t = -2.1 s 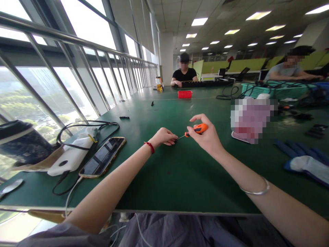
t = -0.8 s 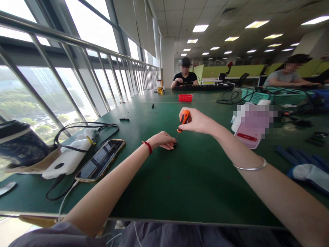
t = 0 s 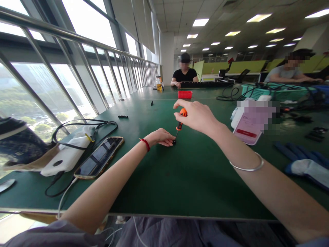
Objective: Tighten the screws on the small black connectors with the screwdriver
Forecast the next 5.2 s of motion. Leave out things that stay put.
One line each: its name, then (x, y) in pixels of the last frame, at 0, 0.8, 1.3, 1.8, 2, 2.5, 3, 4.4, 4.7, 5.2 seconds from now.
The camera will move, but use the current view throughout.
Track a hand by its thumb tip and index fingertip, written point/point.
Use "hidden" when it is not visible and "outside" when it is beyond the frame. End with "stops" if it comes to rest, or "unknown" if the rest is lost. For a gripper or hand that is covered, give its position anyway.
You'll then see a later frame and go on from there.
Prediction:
orange and black screwdriver: (181, 121) (180, 121) (181, 130) (183, 124) (181, 126) (187, 118) (184, 121) stops
left hand: (178, 140)/(175, 141) (176, 139)/(173, 143) (175, 137)/(169, 142) (176, 137)/(174, 143) (176, 137)/(173, 144) (177, 138)/(177, 134) (175, 140)/(176, 140) (175, 140)/(176, 139) stops
right hand: (176, 115)/(177, 111) (173, 118)/(182, 118) (173, 118)/(180, 118) (172, 115)/(180, 119) (171, 119)/(179, 124) (182, 107)/(186, 113) (179, 110)/(184, 116) (178, 115)/(181, 119) (180, 119)/(180, 116) (177, 114)/(182, 113)

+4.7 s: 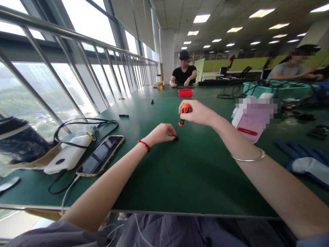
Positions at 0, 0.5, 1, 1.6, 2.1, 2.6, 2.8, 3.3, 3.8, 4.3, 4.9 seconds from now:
orange and black screwdriver: (183, 119) (185, 119) (185, 119) (212, 103) (185, 125) (189, 135) (188, 134) (199, 128) stops
small black connector: (175, 137) (175, 136) (175, 137) (174, 137) (174, 137) (174, 137) (174, 137) (171, 135) (133, 131) stops
tiny black connector piece: hidden hidden hidden (175, 122) (180, 129) (180, 134) (179, 135) hidden hidden hidden hidden
left hand: (175, 138)/(176, 137) (174, 137)/(175, 136) (174, 137)/(175, 136) (176, 124)/(176, 123) (178, 133)/(180, 127) (180, 137)/(182, 135) (178, 136)/(180, 135) (171, 137)/(173, 136) (134, 129)/(132, 130) stops
right hand: (180, 117)/(181, 115) (177, 112)/(182, 111) (177, 111)/(183, 114) (215, 95)/(209, 103) (187, 128)/(186, 133) (184, 136)/(185, 141) (184, 136)/(184, 139) (198, 132)/(197, 131) (197, 133)/(196, 133) stops

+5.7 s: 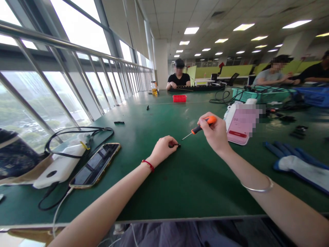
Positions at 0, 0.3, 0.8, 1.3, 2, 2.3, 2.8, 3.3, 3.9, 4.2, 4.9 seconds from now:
orange and black screwdriver: (200, 127) (193, 133) (191, 136) (190, 139) (182, 127) (176, 123) stops
right hand: (200, 120)/(199, 126) (189, 129)/(192, 134) (186, 132)/(189, 136) (184, 134)/(187, 127) (177, 127)/(180, 122) (166, 117)/(176, 123) (170, 112)/(176, 118) (173, 119)/(173, 114) (170, 114)/(176, 118) stops

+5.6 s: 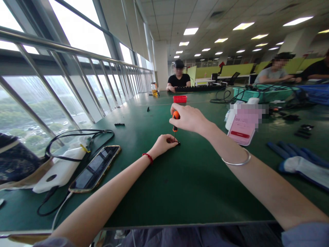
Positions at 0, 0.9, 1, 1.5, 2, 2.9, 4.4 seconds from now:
orange and black screwdriver: (175, 123) (174, 124) (176, 125) (176, 124) (177, 124) (182, 122) (183, 122)
right hand: (170, 120)/(172, 116) (166, 116)/(174, 121) (170, 119)/(173, 117) (169, 119)/(174, 119) (172, 118)/(175, 122) (178, 116)/(181, 120) (178, 119)/(179, 117)

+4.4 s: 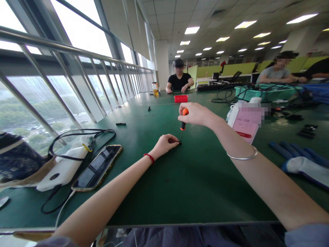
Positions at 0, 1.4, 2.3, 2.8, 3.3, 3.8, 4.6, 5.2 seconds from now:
orange and black screwdriver: (184, 121) (186, 123) (185, 122) (185, 123) (184, 120) (182, 113) stops
small black connector: (179, 143) (179, 143) (179, 143) (178, 143) (178, 141) (177, 132) (172, 132) (172, 132)
left hand: (179, 143)/(178, 143) (179, 143)/(178, 143) (179, 144)/(178, 143) (179, 144)/(178, 143) (177, 141)/(177, 141) (176, 133)/(176, 133) (173, 133)/(175, 133) (173, 133)/(175, 133)
right hand: (179, 119)/(180, 116) (179, 114)/(184, 121) (180, 118)/(181, 118) (178, 113)/(184, 122) (179, 111)/(183, 116) (179, 107)/(181, 108) (179, 106)/(182, 113) (180, 109)/(181, 110)

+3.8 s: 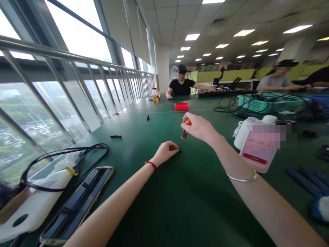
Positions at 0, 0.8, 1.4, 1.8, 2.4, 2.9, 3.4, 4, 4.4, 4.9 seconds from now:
right hand: (183, 125)/(184, 125) (184, 124)/(187, 131) (184, 128)/(185, 128) (181, 129)/(184, 127) (180, 130)/(183, 132) (178, 126)/(186, 135) (180, 129)/(183, 129) (181, 125)/(187, 132) (182, 124)/(186, 130) (184, 130)/(184, 125)

